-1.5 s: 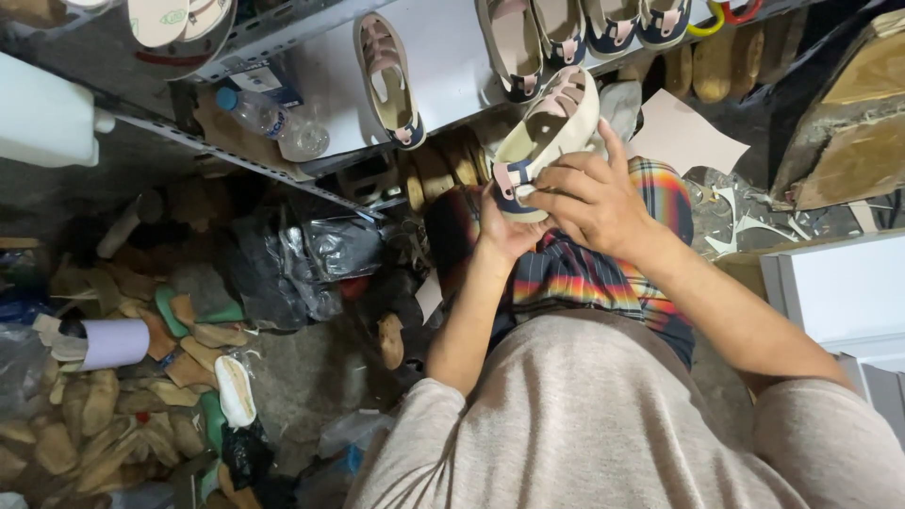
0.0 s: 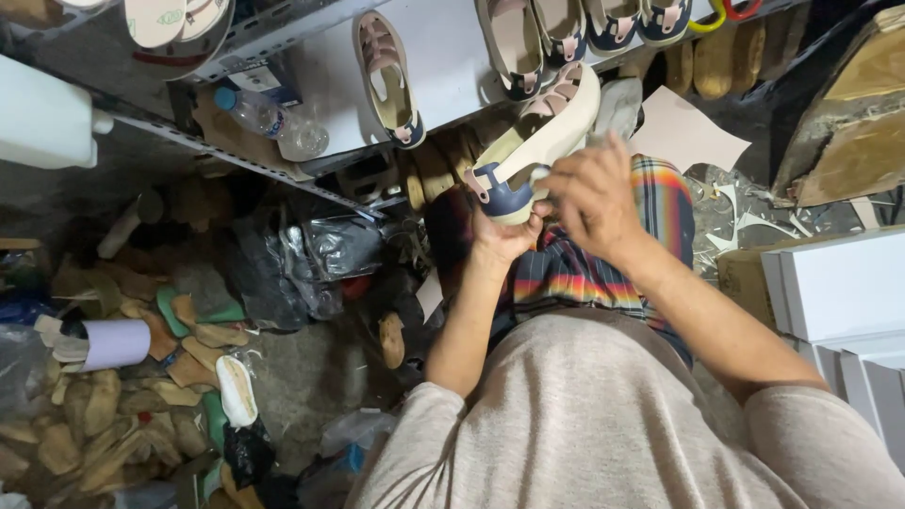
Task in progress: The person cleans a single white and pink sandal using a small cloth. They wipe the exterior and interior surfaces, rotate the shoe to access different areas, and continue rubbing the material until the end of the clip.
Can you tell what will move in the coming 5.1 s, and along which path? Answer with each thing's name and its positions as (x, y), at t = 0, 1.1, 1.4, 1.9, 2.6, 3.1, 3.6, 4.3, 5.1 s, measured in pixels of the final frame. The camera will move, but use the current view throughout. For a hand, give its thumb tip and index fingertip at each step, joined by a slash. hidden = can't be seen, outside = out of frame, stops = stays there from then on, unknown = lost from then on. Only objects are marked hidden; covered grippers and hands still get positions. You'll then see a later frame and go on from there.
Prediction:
white and pink sandal: (537, 141) (518, 143) (516, 140) (505, 126) (506, 105) (524, 120) (562, 161) (542, 174) (537, 183)
small beige cloth: (540, 175) (560, 165) (565, 176) (556, 173) (539, 168) (556, 111) (576, 44) (578, 48) (546, 69)
left hand: (468, 175)/(534, 173) (501, 154)/(543, 153) (501, 152)/(526, 147) (510, 146)/(484, 144) (521, 160)/(496, 136) (531, 175)/(512, 143) (532, 208)/(530, 173) (495, 218)/(514, 196) (503, 236)/(506, 207)
right hand: (560, 192)/(539, 187) (573, 180)/(560, 165) (575, 190)/(564, 176) (565, 196)/(555, 176) (546, 189)/(541, 181) (540, 158)/(539, 150) (598, 42)/(588, 33) (593, 69)/(583, 55) (554, 84)/(551, 84)

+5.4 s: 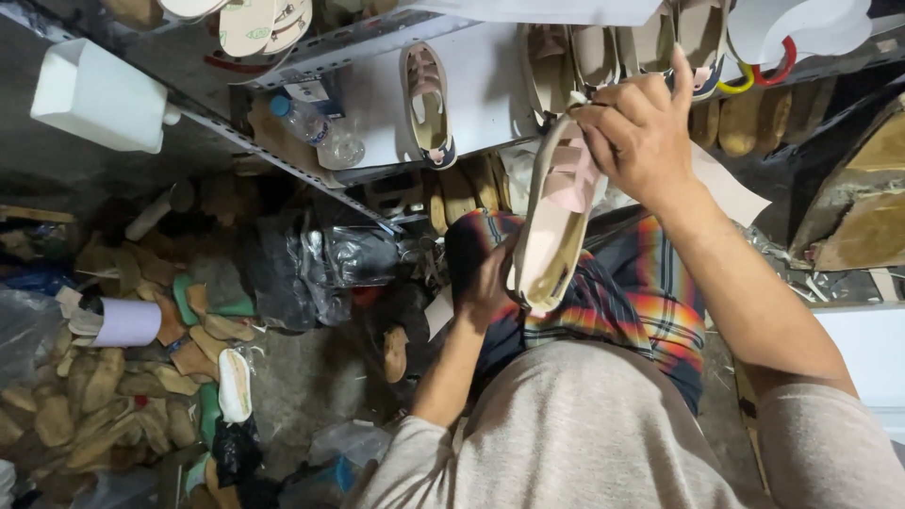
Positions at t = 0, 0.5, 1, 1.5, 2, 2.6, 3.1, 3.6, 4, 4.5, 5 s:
small beige cloth: (577, 102) (582, 99) (582, 93) (582, 98) (611, 104) (600, 106) (614, 111) (606, 97) (609, 109) (606, 104) (586, 124)
left hand: (525, 261)/(523, 228) (510, 256)/(514, 227) (518, 250)/(527, 224) (510, 234)/(548, 223) (512, 237)/(539, 224) (513, 239)/(542, 227) (515, 244)/(546, 232) (508, 246)/(539, 233) (510, 246)/(543, 233) (505, 247)/(530, 231) (505, 234)/(527, 218)
right hand: (581, 117)/(580, 111) (587, 115)/(591, 110) (590, 111)/(588, 106) (582, 118)/(587, 111) (624, 111)/(621, 101) (604, 124)/(600, 115) (617, 130)/(616, 117) (615, 115)/(613, 119) (612, 128)/(613, 124) (613, 124)/(615, 121) (599, 133)/(596, 133)

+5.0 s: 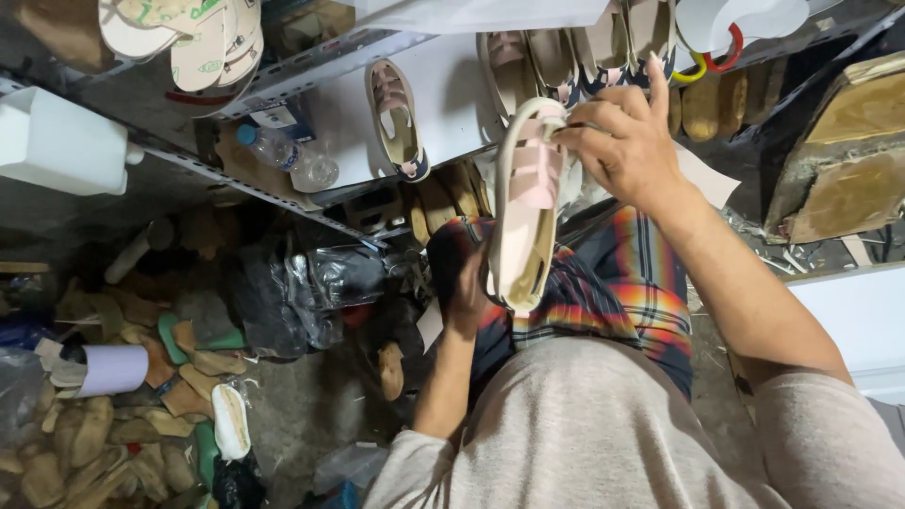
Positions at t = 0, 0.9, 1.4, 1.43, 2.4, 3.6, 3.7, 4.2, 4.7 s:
white and pink sandal: (526, 206) (531, 209) (520, 203) (518, 200) (532, 196) (509, 179) (506, 182) (499, 184) (529, 234)
small beige cloth: (553, 130) (543, 151) (546, 156) (549, 156) (553, 182) (525, 219) (529, 233) (531, 308) hidden
left hand: (488, 243)/(508, 225) (490, 247)/(506, 229) (477, 245)/(500, 227) (475, 244)/(498, 225) (483, 240)/(511, 234) (469, 224)/(523, 228) (462, 222)/(520, 225) (512, 257)/(492, 222) (425, 226)/(458, 206)
right hand: (567, 137)/(564, 138) (567, 155)/(551, 161) (564, 165)/(550, 164) (567, 167)/(555, 165) (567, 199)/(560, 189) (542, 231)/(527, 221) (543, 246)/(532, 237) (552, 313)/(540, 305) (618, 284)/(605, 267)

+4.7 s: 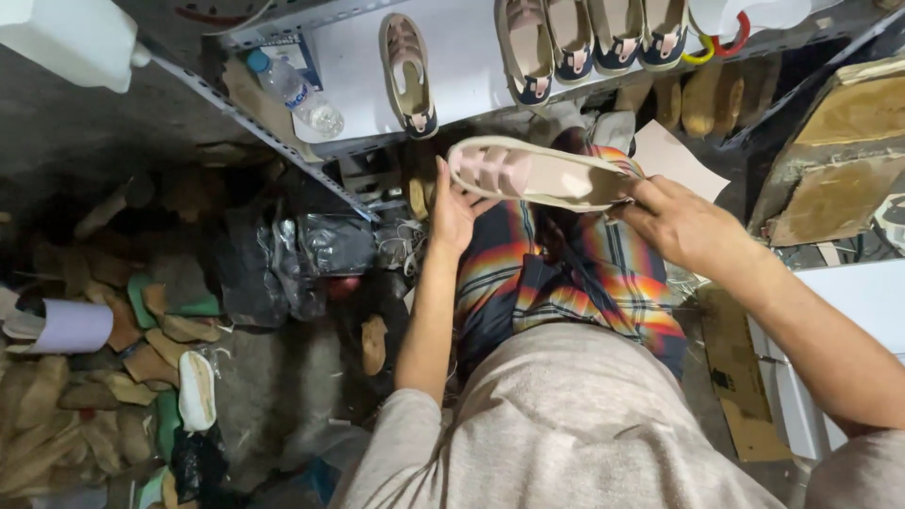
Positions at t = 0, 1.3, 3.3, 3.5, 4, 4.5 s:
white and pink sandal: (544, 174) (530, 200) (541, 199) (541, 199) (542, 173) (545, 165)
small beige cloth: hidden (485, 48) (467, 47) stops
left hand: (438, 165)/(470, 154) (463, 200)/(469, 198) (443, 143)/(438, 135) (468, 178)/(463, 152) (457, 171)/(464, 196) (458, 139)/(461, 184)
right hand: (629, 226)/(616, 210) (493, 45)/(489, 49) unknown

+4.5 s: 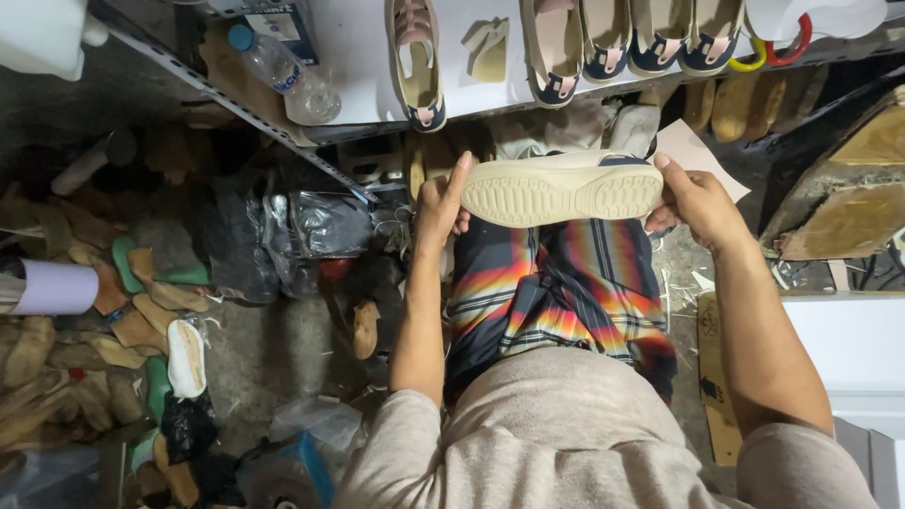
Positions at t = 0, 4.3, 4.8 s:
white and pink sandal: (561, 189) (552, 220) (552, 222)
left hand: (467, 157)/(467, 203) (478, 221)/(474, 200) (477, 224)/(472, 204)
right hand: (657, 157)/(649, 200) outside outside

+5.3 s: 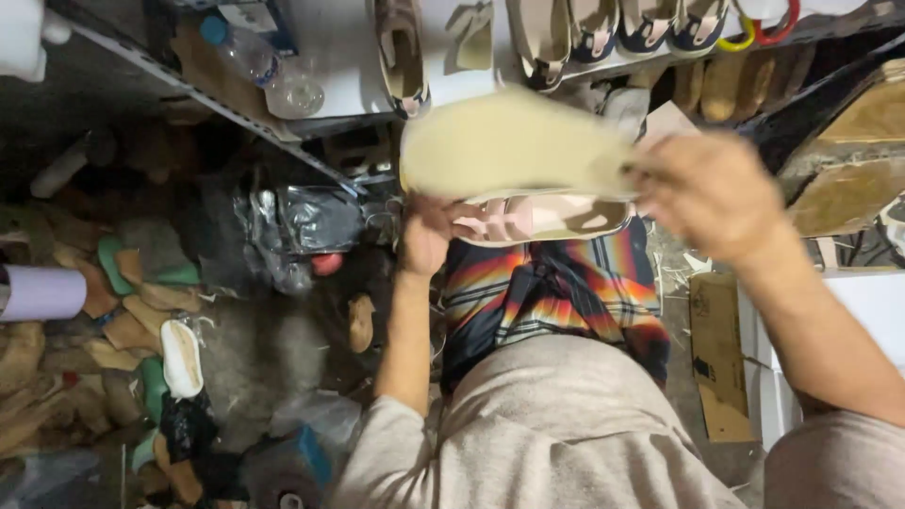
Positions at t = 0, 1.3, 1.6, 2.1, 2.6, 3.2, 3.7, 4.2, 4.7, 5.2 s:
white and pink sandal: (540, 218) (531, 234) (519, 236) (538, 221) (533, 215) (534, 214) (533, 214) (532, 216) (545, 217) (552, 242)
beige insole: (520, 147) (545, 208) (540, 204) (666, 193) (604, 213) (559, 207) (548, 207) (544, 215) (566, 210) (568, 218)
left hand: (421, 204)/(466, 193) (462, 200)/(463, 185) (459, 192)/(459, 177) (486, 191)/(484, 175) (454, 207)/(447, 196) (453, 215)/(455, 206) (454, 214)/(454, 206) (451, 217)/(452, 209) (465, 234)/(464, 220) (524, 219)/(537, 226)
right hand: (646, 199)/(631, 177) (564, 219)/(569, 188) (524, 230)/(516, 190) (620, 217)/(645, 206) (603, 225)/(601, 223) (572, 227)/(577, 236) (532, 218)/(540, 220) (554, 226)/(548, 218) (633, 191)/(621, 176) (608, 167)/(602, 153)

